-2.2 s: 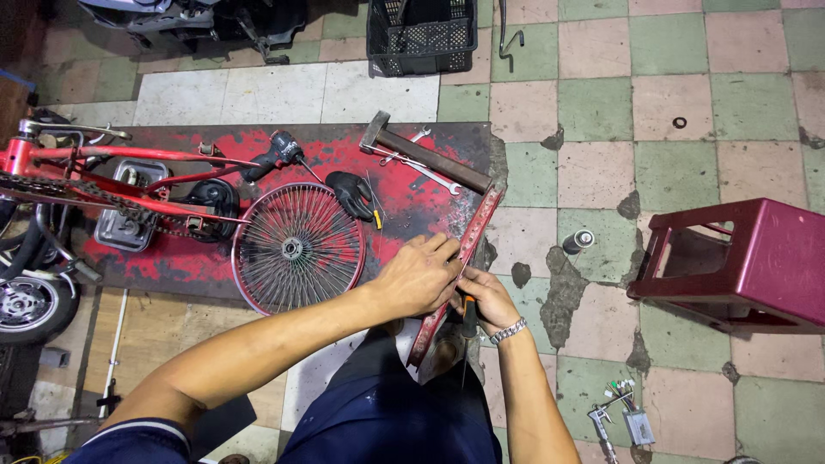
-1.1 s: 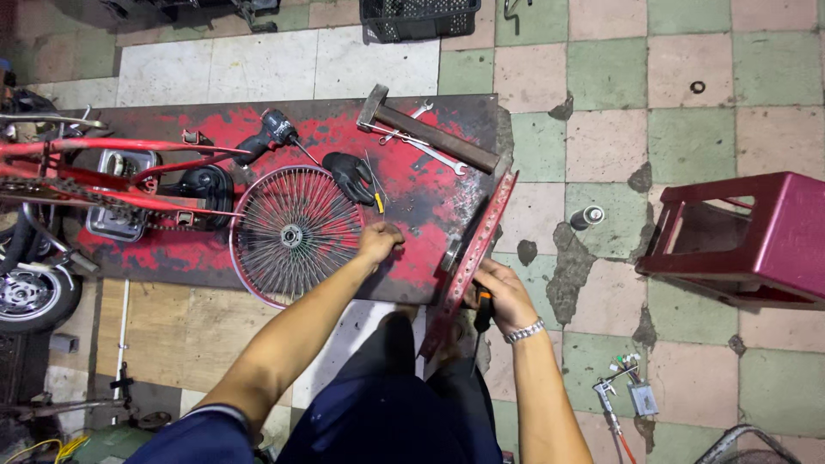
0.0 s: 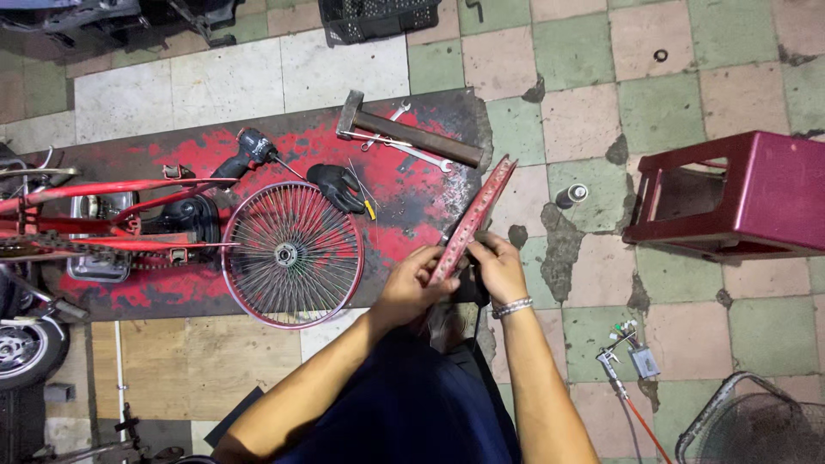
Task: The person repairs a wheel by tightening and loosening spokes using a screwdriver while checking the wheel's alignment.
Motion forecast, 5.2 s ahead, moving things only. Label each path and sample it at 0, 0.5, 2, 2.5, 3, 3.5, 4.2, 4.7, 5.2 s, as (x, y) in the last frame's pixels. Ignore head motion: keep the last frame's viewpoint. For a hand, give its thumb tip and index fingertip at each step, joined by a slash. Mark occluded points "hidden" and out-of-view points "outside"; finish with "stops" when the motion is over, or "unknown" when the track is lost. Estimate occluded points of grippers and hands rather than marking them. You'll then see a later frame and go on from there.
red spoked bicycle wheel: (464, 238) (468, 216) (470, 210) stops
black and orange screwdriver: (480, 296) (529, 333) (482, 299) (488, 290) (493, 247) (509, 264) (512, 282) (501, 277) (490, 274)
left hand: (456, 285)/(455, 255) (466, 249)/(467, 221) (472, 244)/(482, 217) (475, 248)/(481, 229) (475, 250)/(484, 230) (478, 249)/(485, 233) (479, 251)/(485, 232) (473, 254)/(483, 233) (475, 262)/(489, 239)
right hand: (468, 240)/(467, 235) (601, 316)/(580, 304) (498, 318)/(507, 302) (475, 300)/(506, 291) (490, 247)/(508, 270) (517, 275)/(531, 296) (516, 295)/(529, 302) (483, 287)/(506, 289) (484, 294)/(499, 299)

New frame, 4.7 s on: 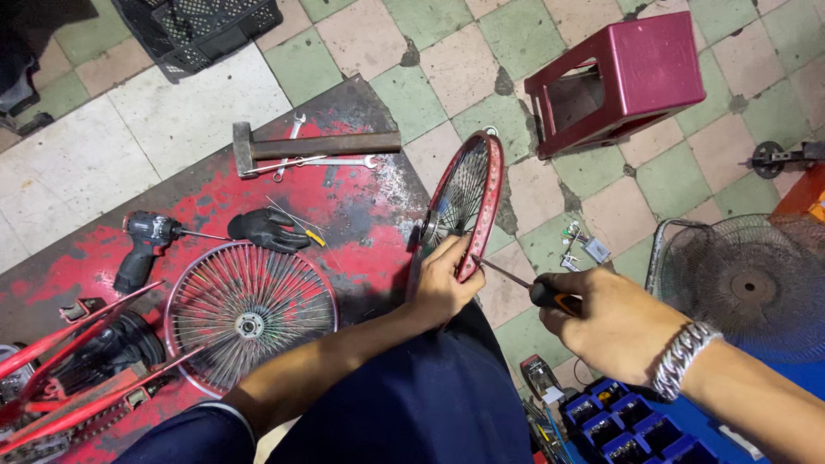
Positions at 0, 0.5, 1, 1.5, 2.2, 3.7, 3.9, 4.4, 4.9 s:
red spoked bicycle wheel: (456, 222) (455, 226) (454, 225) (453, 223) (453, 217) (450, 254) (452, 257) stops
black and orange screwdriver: (541, 293) (532, 295) (518, 285) (510, 273) (512, 262) (488, 236) (493, 233) (501, 245) (515, 258)
left hand: (479, 270)/(476, 244) (483, 276)/(486, 247) (483, 270)/(485, 245) (479, 267)/(483, 235) (474, 259)/(476, 230) (466, 248)/(468, 232) (464, 248)/(467, 238) (470, 265)/(476, 242) (466, 261)/(475, 241)
right hand: (537, 314)/(546, 298) (543, 321)/(550, 314) (533, 305)/(550, 288) (530, 296)/(520, 275) (515, 289)/(522, 242) (490, 240)/(521, 187) (495, 256)/(510, 213) (505, 260)/(525, 225) (505, 269)/(530, 218)

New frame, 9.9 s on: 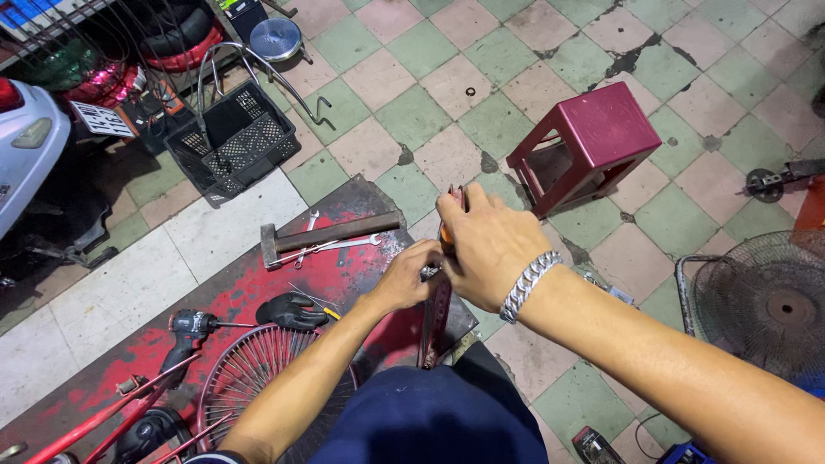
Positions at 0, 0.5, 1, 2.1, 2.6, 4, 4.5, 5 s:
black and orange screwdriver: (446, 236) (503, 250) (462, 327) stops
right hand: (439, 261)/(455, 213) (499, 262)/(501, 228) (437, 289)/(449, 272) (430, 287)/(438, 262) stops

